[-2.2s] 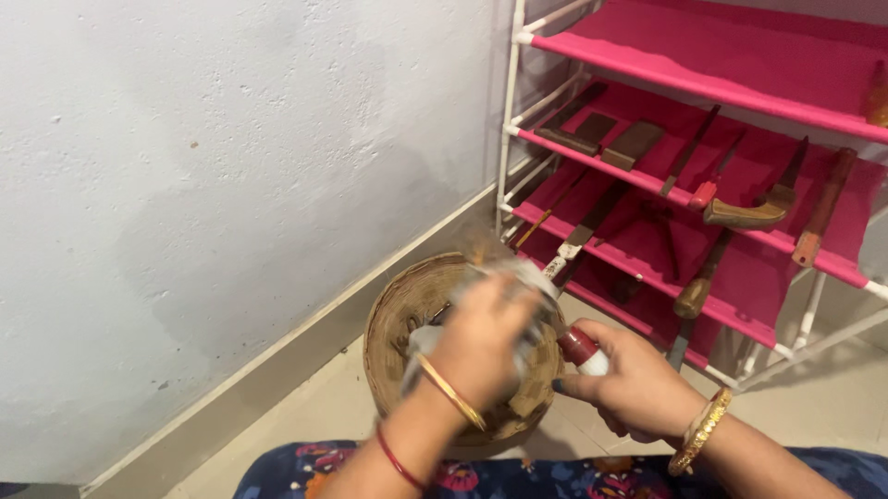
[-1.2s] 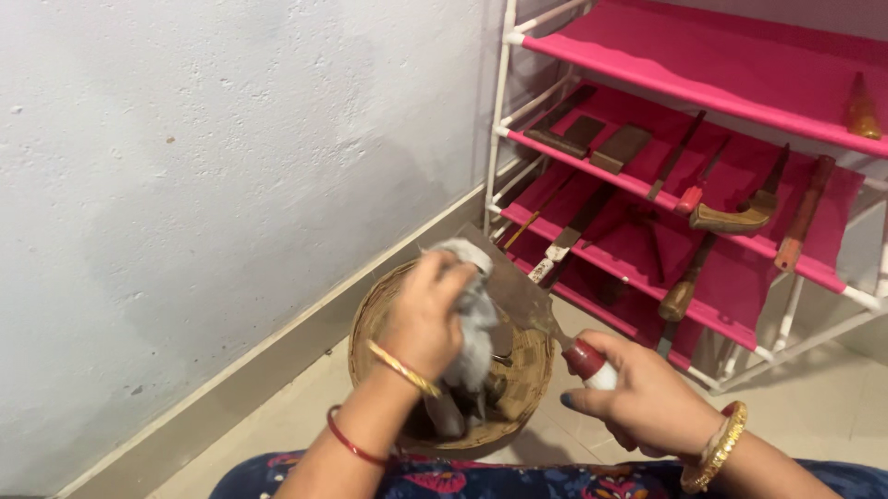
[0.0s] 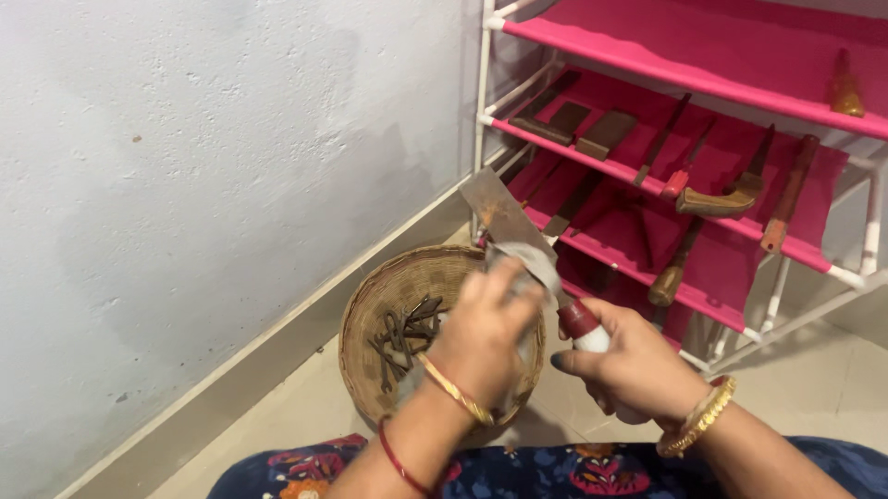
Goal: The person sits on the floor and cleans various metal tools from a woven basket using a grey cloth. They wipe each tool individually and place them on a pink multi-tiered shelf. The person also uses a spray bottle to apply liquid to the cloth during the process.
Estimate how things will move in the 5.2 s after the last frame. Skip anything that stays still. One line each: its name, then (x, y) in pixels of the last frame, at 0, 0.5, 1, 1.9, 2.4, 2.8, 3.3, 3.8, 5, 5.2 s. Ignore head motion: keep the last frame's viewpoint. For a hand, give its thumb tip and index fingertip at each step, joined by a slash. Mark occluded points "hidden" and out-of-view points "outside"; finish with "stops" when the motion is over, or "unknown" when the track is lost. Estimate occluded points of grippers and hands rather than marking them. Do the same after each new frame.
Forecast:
grey cloth: (524, 272) (461, 348) (521, 278) (518, 256) (462, 306) (441, 314) (493, 272) (486, 269) (439, 307) (442, 301)
scraper with white and red handle: (549, 280) (538, 269) (549, 279) (543, 265) (548, 272) (533, 282) (538, 277) (536, 257) (531, 255) (528, 252)
left hand: (510, 340)/(538, 307) (548, 338)/(572, 303) (512, 318)/(545, 275) (493, 301)/(532, 257) (437, 300)/(468, 236) (429, 289)/(458, 209) (453, 316)/(499, 242) (440, 308)/(493, 247) (438, 300)/(436, 217) (437, 277)/(425, 203)
right hand: (549, 356)/(558, 334) (572, 350)/(585, 299) (581, 343)/(590, 295) (564, 349)/(558, 303) (573, 351)/(577, 302) (573, 361)/(561, 305) (584, 351)/(578, 290) (614, 317)/(589, 274) (606, 310)/(587, 267) (603, 307)/(585, 264)

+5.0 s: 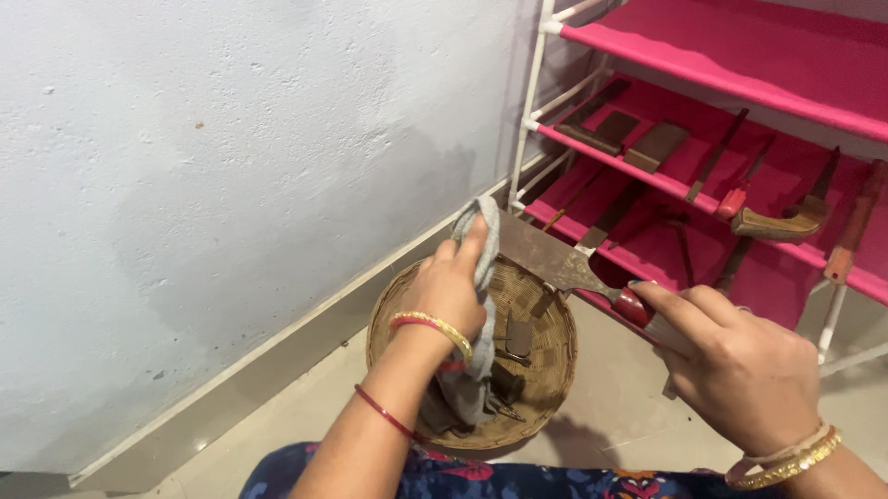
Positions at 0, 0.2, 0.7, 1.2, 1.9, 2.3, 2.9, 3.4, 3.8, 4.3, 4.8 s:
grey cloth: (476, 319) (480, 313) (466, 322) (464, 310) (491, 324) (482, 326) (460, 277) (495, 282) (536, 322) (552, 348) (604, 390)
scraper with white and red handle: (580, 273) (577, 270) (558, 297) (563, 299) (565, 299) (564, 304) (568, 301) (559, 297) (545, 271) (559, 287) (626, 297)
left hand: (475, 312)/(479, 227) (477, 288)/(469, 213) (439, 225)/(452, 235) (444, 223)/(452, 205) (474, 243)/(487, 218) (477, 225)/(475, 208) (526, 292)/(536, 280) (484, 249)/(474, 230) (511, 269)/(498, 256) (568, 294)/(568, 294) (622, 370)/(628, 351)
right hand: (658, 337)/(641, 291) (656, 333)/(639, 287) (641, 332)/(619, 297) (613, 391)/(607, 346) (624, 378)/(625, 345) (621, 376)/(622, 332) (631, 366)/(631, 318) (598, 372)/(605, 340) (573, 360)/(579, 350) (581, 326)/(554, 356) (673, 261)/(650, 247)

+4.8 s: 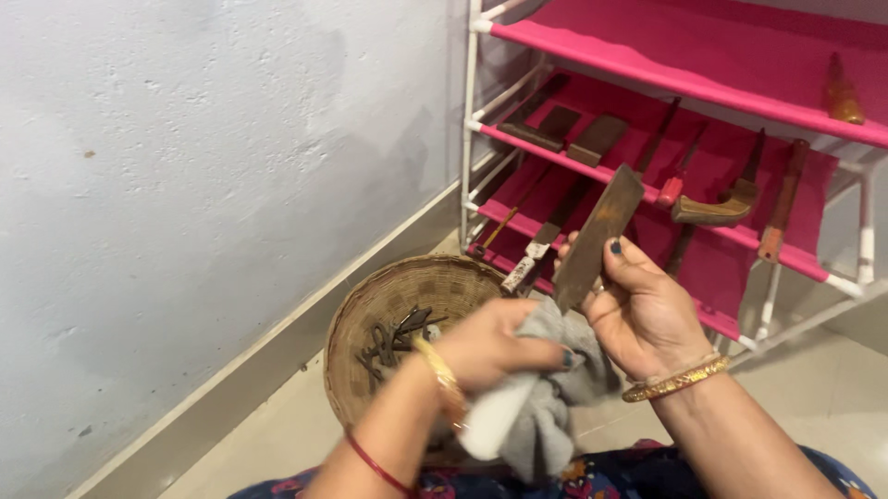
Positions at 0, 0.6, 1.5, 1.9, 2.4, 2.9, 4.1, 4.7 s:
grey cloth: (552, 381) (509, 357) (488, 328) (471, 397) (436, 339) stops
scraper with white and red handle: (572, 284) (602, 256) (613, 255) (624, 261) (690, 276) (673, 320) (725, 297) (722, 280)
left hand: (569, 359)/(576, 338) (515, 371)/(524, 331) (508, 337)/(505, 288) (437, 245)/(457, 296) (536, 373)/(519, 329) (563, 420)/(542, 407) (694, 343)/(658, 340) (706, 302)/(669, 299)
right hand: (615, 244)/(592, 232) (660, 228)/(646, 211) (658, 235)/(636, 208) (666, 254)/(663, 198) (709, 262)/(702, 211) (707, 300)/(690, 303) (792, 409)/(794, 331) (777, 417)/(785, 330)

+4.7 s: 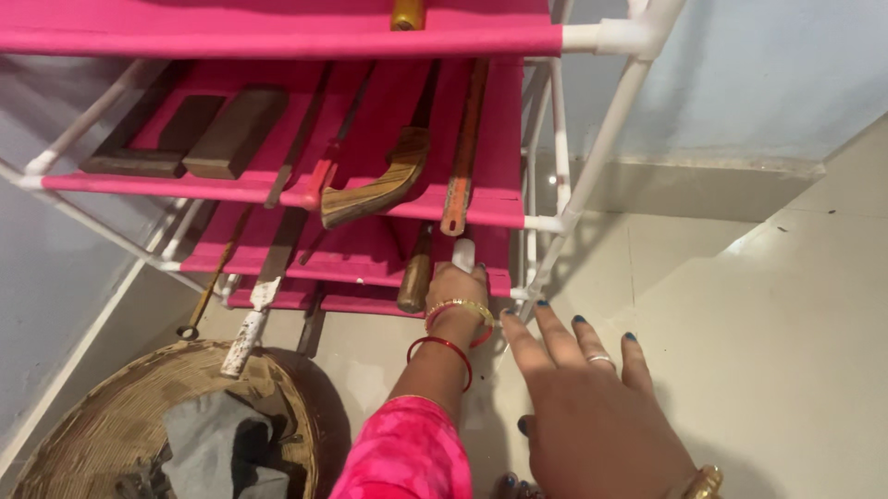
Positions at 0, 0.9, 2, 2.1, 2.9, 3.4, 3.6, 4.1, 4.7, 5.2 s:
grey cloth: (222, 446) (222, 446) (246, 479) (252, 458) outside outside (77, 469) (42, 464) outside outside
left hand: (481, 266)/(452, 274) (490, 266)/(458, 258) outside/(223, 470) outside outside unknown
right hand: (538, 425)/(517, 310) (515, 458)/(508, 332) (363, 498)/(310, 385) outside/(292, 395) outside/(137, 452) outside (229, 443)/(209, 428) outside (128, 479)/(95, 428) (200, 475)/(197, 443)

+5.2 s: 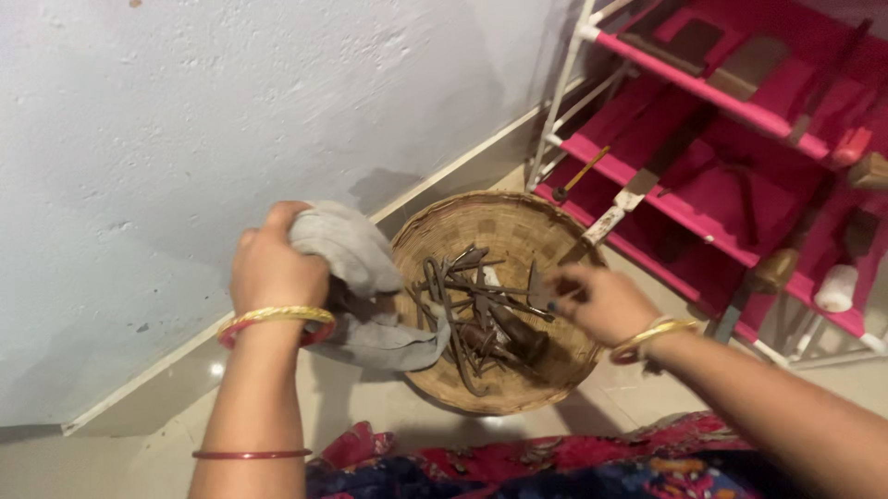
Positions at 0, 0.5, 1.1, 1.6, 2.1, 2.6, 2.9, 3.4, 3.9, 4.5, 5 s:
grey cloth: (358, 284) (394, 310) (384, 310) (381, 242) (483, 221) (538, 237) (440, 256) (497, 247) (439, 201) (498, 236) (481, 221)
hooked metal rod: (452, 340) (449, 329) (448, 312) (572, 229) (689, 268) (646, 298) (688, 285) (673, 254) (646, 264) (638, 285) (630, 298)
grey cloth: hidden hidden hidden hidden hidden (662, 490) outside stops
left hand: (301, 254)/(303, 210) (356, 298)/(358, 246) (339, 280)/(328, 238) (316, 210)/(321, 169) (499, 211)/(430, 199) (524, 231)/(502, 182) (425, 169)/(394, 170) (460, 168)/(454, 154) (445, 205)/(325, 91) (492, 230)/(473, 165) (475, 225)/(481, 166)
right hand: (555, 306)/(548, 283) (467, 385)/(470, 363) (468, 336)/(460, 341) (643, 250)/(617, 278) (786, 312)/(722, 337) (774, 363)/(687, 355) (790, 347)/(703, 349) (764, 314)/(688, 319) (747, 324)/(669, 329) (740, 358)/(675, 355) (731, 364)/(668, 364)

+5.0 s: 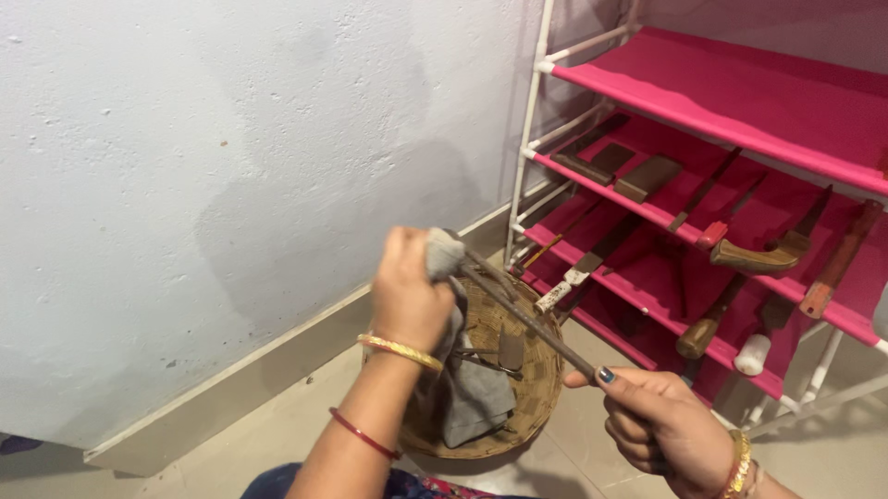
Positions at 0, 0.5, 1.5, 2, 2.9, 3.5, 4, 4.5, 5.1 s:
grey cloth: (444, 277) (499, 301) (437, 303) (456, 321) (448, 278) (454, 307) (466, 290) (475, 293) (472, 304)
hooked metal rod: (538, 327) (551, 330) (556, 313) (547, 336) (551, 318) (557, 328) stops
left hand: (441, 280)/(443, 244) (470, 302)/(493, 261) (434, 255)/(438, 249) (465, 275)/(446, 253) (456, 278)/(442, 248) (468, 283)/(462, 257) (450, 302)/(471, 273) (459, 308)/(477, 267) (465, 316)/(492, 289)
right hand: (613, 376)/(578, 380) (623, 371)/(591, 383) (608, 374)/(616, 346) (585, 407)/(585, 387) (610, 367)/(626, 348) (611, 383)/(612, 390) (605, 370)/(622, 355) (605, 369)/(628, 359) (603, 369)/(629, 363)

